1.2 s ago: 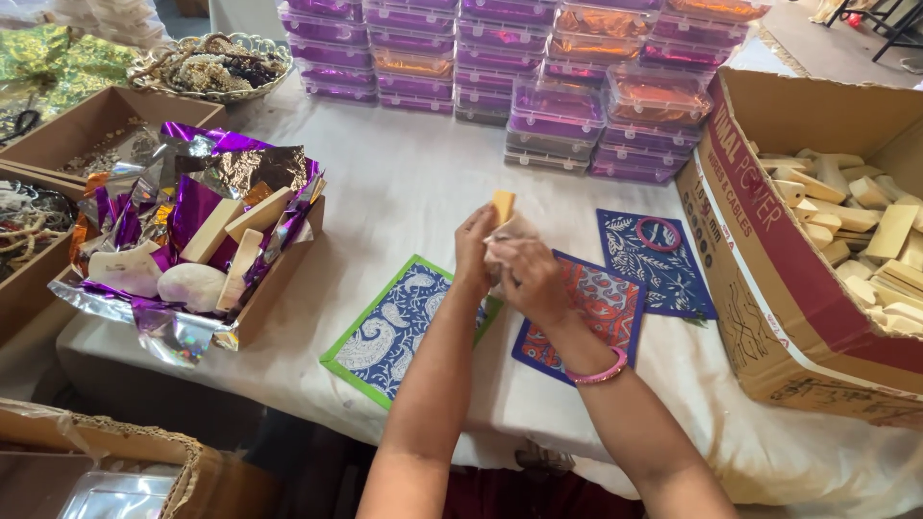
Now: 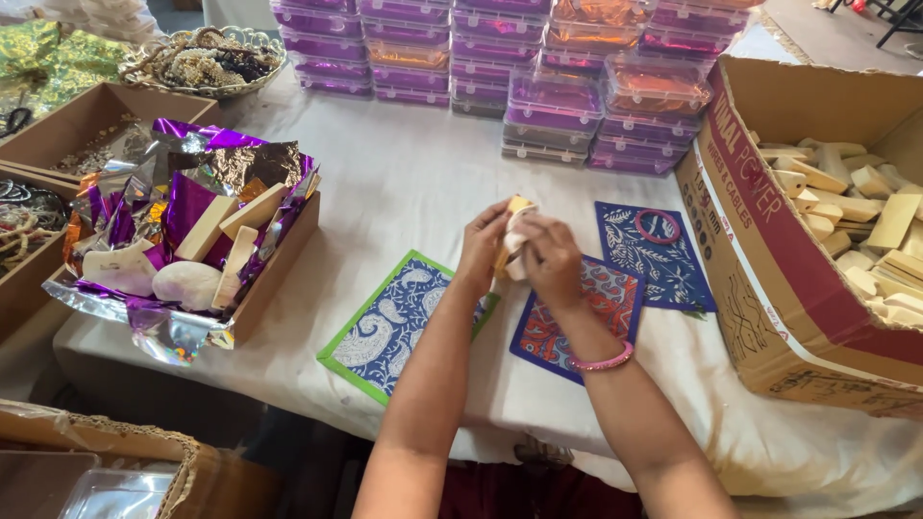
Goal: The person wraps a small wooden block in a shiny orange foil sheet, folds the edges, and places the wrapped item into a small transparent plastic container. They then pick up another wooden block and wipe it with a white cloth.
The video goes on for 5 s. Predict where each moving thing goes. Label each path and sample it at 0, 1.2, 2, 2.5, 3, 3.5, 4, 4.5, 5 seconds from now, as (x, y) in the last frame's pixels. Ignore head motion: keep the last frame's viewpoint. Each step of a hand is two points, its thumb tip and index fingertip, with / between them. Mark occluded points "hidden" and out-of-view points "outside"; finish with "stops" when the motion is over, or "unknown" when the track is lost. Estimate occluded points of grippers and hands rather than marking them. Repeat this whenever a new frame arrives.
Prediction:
small wooden block: (512, 223) (510, 223) (485, 234) (485, 234) (485, 234) (485, 234) (485, 234) hidden hidden
small wooden block: hidden (509, 261) (524, 241) (534, 245) (462, 194) (468, 224) (473, 224) (510, 203) (468, 214)
white cloth: (521, 242) (542, 227) (581, 244) (559, 216) (498, 246) (529, 252) (513, 236) (514, 224) (486, 255)
left hand: (507, 212)/(516, 199) (503, 204)/(506, 191) (524, 260)/(513, 240) (539, 231)/(545, 232) (463, 190)/(468, 185) (469, 207)/(470, 213) (471, 203)/(478, 205) (501, 205)/(498, 181) (449, 199)/(453, 182)
right hand: (525, 240)/(515, 227) (558, 219)/(559, 201) (549, 247)/(546, 236) (545, 224)/(547, 215) (511, 241)/(501, 218) (479, 269)/(490, 234) (509, 238)/(517, 222) (513, 239)/(517, 202) (490, 260)/(482, 230)

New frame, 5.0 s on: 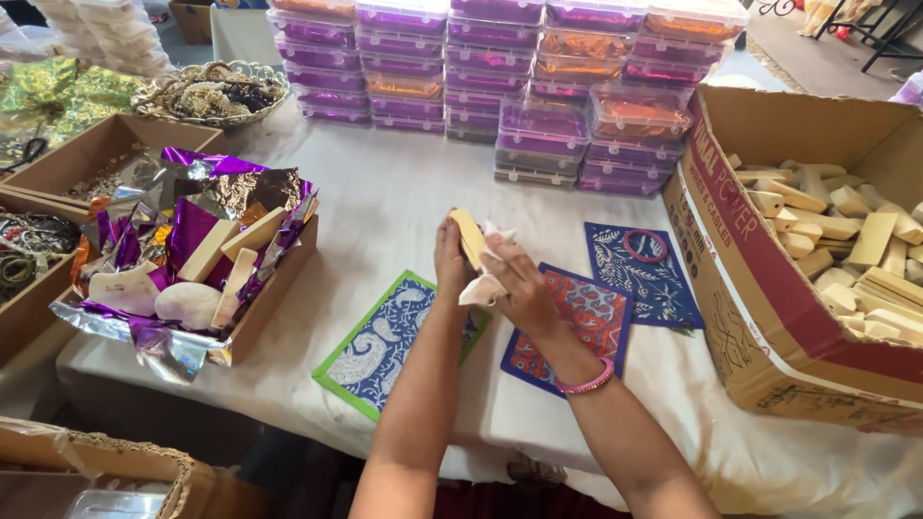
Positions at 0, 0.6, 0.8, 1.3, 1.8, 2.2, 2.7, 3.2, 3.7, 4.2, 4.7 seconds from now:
small wooden block: (470, 238) (488, 236) (525, 242) (558, 264) (527, 267) (527, 265) (524, 275) (514, 249) (505, 223) (518, 261) (523, 253)
white cloth: (487, 277) (495, 282) (545, 259) (515, 263) (549, 266) (542, 262) (543, 225) (539, 240) (501, 252) (529, 250) (548, 250)
left hand: (451, 223)/(455, 207) (474, 225)/(473, 209) (515, 254)/(508, 225) (512, 274)/(501, 229) (529, 291)/(513, 232) (530, 284)/(520, 237) (531, 247)/(546, 247) (539, 269)/(529, 243) (484, 221)/(512, 219) (529, 270)/(534, 234) (511, 232)/(525, 225)
right hand: (492, 282)/(484, 253) (497, 277)/(502, 234) (546, 260)/(542, 232) (522, 272)/(524, 255) (546, 254)/(551, 238) (532, 255)/(536, 244) (525, 247)/(529, 225) (530, 241)/(539, 226) (488, 272)/(489, 246) (542, 237)/(547, 217) (550, 234)/(557, 213)

